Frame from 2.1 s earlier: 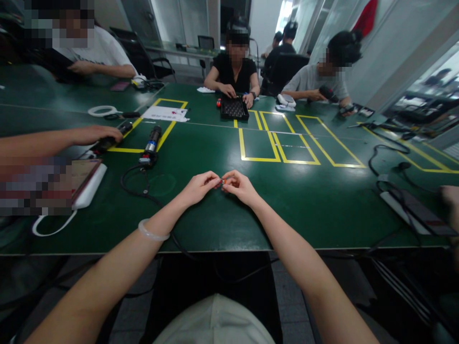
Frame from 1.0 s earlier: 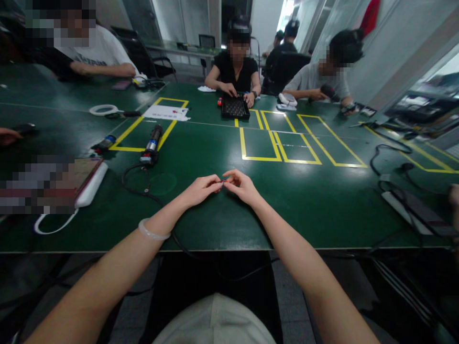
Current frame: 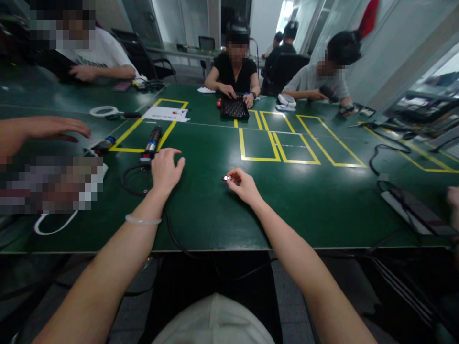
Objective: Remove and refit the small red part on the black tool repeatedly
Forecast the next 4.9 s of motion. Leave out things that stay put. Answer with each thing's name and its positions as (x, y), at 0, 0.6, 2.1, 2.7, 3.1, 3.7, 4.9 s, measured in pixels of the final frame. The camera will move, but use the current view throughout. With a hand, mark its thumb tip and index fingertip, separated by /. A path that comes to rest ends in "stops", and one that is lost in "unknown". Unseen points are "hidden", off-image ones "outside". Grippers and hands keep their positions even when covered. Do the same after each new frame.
black corded electric screwdriver: (153, 143) (154, 143) (231, 170) (231, 170) (231, 170) (231, 170) (234, 168)
left hand: (184, 159)/(181, 154) (159, 162)/(143, 158) (218, 189)/(218, 178) (218, 188)/(217, 177) (218, 188)/(218, 178) (218, 188)/(218, 178) (226, 185)/(223, 170)
right hand: (228, 181)/(228, 178) (226, 182)/(227, 179) (228, 181)/(233, 179) (227, 182)/(231, 180) (232, 176)/(237, 176) (224, 185)/(229, 183) (226, 181)/(226, 183)

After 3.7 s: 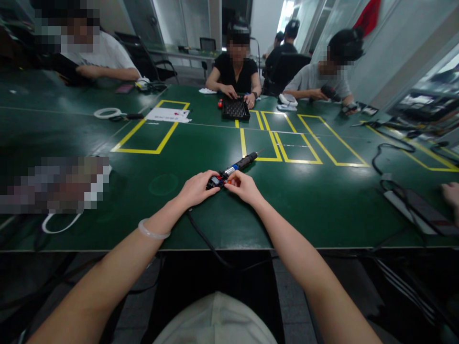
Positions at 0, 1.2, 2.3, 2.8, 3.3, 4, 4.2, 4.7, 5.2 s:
black corded electric screwdriver: (232, 170) (235, 168) (171, 146) (167, 143) (166, 148) stops
left hand: (219, 188)/(219, 178) (228, 185)/(224, 170) (175, 160)/(160, 157) (165, 156)/(159, 156) (212, 162)/(211, 170) (223, 172)/(223, 179) (226, 179)/(224, 179) (224, 183)/(224, 176) (223, 183)/(223, 179)

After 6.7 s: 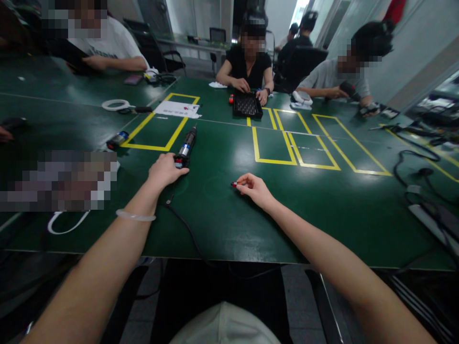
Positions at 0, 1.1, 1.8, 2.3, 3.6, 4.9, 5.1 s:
black corded electric screwdriver: (186, 149) (241, 171) (244, 170) (241, 165) (183, 151) stops
small red part: (234, 184) (237, 187) (237, 185) hidden hidden (244, 182) (243, 182)
left hand: (189, 169)/(176, 157) (233, 192)/(231, 175) (239, 189)/(234, 175) (227, 184)/(226, 169) (191, 154)/(190, 152) (244, 185)/(242, 185) (244, 186)/(242, 183)
right hand: (236, 186)/(238, 183) (239, 191)/(241, 187) (242, 185)/(238, 185) stops

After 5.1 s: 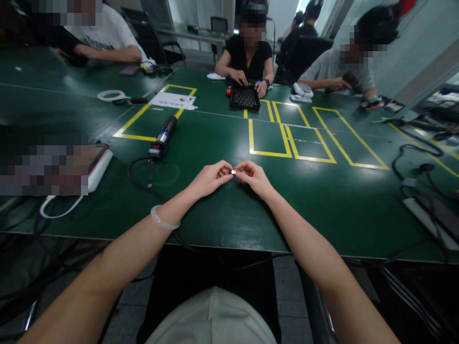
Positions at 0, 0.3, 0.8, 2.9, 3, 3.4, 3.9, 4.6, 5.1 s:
black corded electric screwdriver: (164, 137) (164, 137) (164, 137) hidden hidden (192, 146) (228, 163) stops
small red part: (234, 172) (234, 172) (234, 174) (232, 173) (232, 174) (231, 173) (229, 179) (226, 179) (225, 180)
right hand: (234, 174)/(237, 170) (235, 174)/(237, 169) (235, 175)/(236, 170) (235, 178)/(235, 173) (235, 177)/(235, 173) (233, 177)/(235, 173) (231, 184)/(234, 179) (228, 183)/(230, 180) (231, 185)/(227, 182)

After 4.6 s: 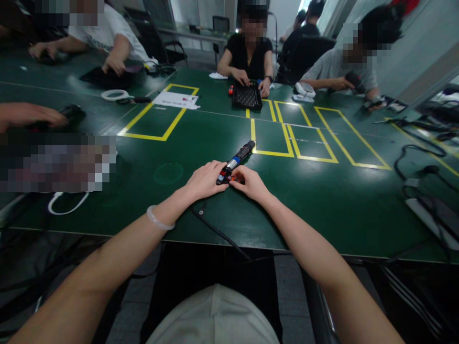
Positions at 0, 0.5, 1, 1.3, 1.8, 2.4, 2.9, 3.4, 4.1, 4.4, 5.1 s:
black corded electric screwdriver: (235, 162) (235, 163) (235, 163) (236, 162) (237, 161) (204, 142) (165, 130) stops
left hand: (226, 184)/(227, 167) (227, 185)/(228, 166) (228, 185)/(227, 168) (231, 181)/(228, 167) (231, 181)/(229, 165) (202, 159)/(195, 145) (170, 146)/(157, 136) (170, 147)/(161, 142) (219, 156)/(224, 154) (235, 171)/(239, 166) (234, 174)/(231, 177)

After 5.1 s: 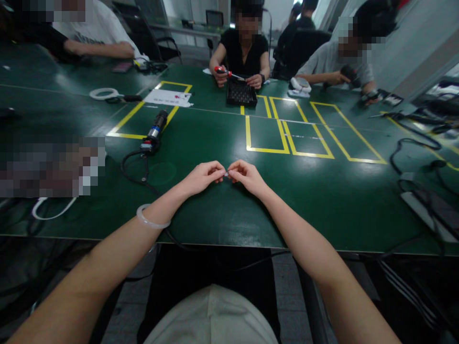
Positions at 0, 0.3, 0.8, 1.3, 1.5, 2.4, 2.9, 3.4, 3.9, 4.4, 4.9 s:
black corded electric screwdriver: (154, 132) (154, 132) (154, 132) (154, 132) (154, 132) (154, 132) (154, 132) (157, 131) (205, 147) (224, 158) (225, 158)
left hand: (227, 173)/(225, 176) (228, 175)/(226, 172) (226, 177)/(225, 171) (226, 177)/(225, 172) (226, 177)/(225, 172) (214, 161)/(215, 161) (162, 152)/(143, 147) (165, 151)/(155, 141) (207, 170)/(202, 152) (221, 182)/(223, 163) (221, 182)/(223, 164)

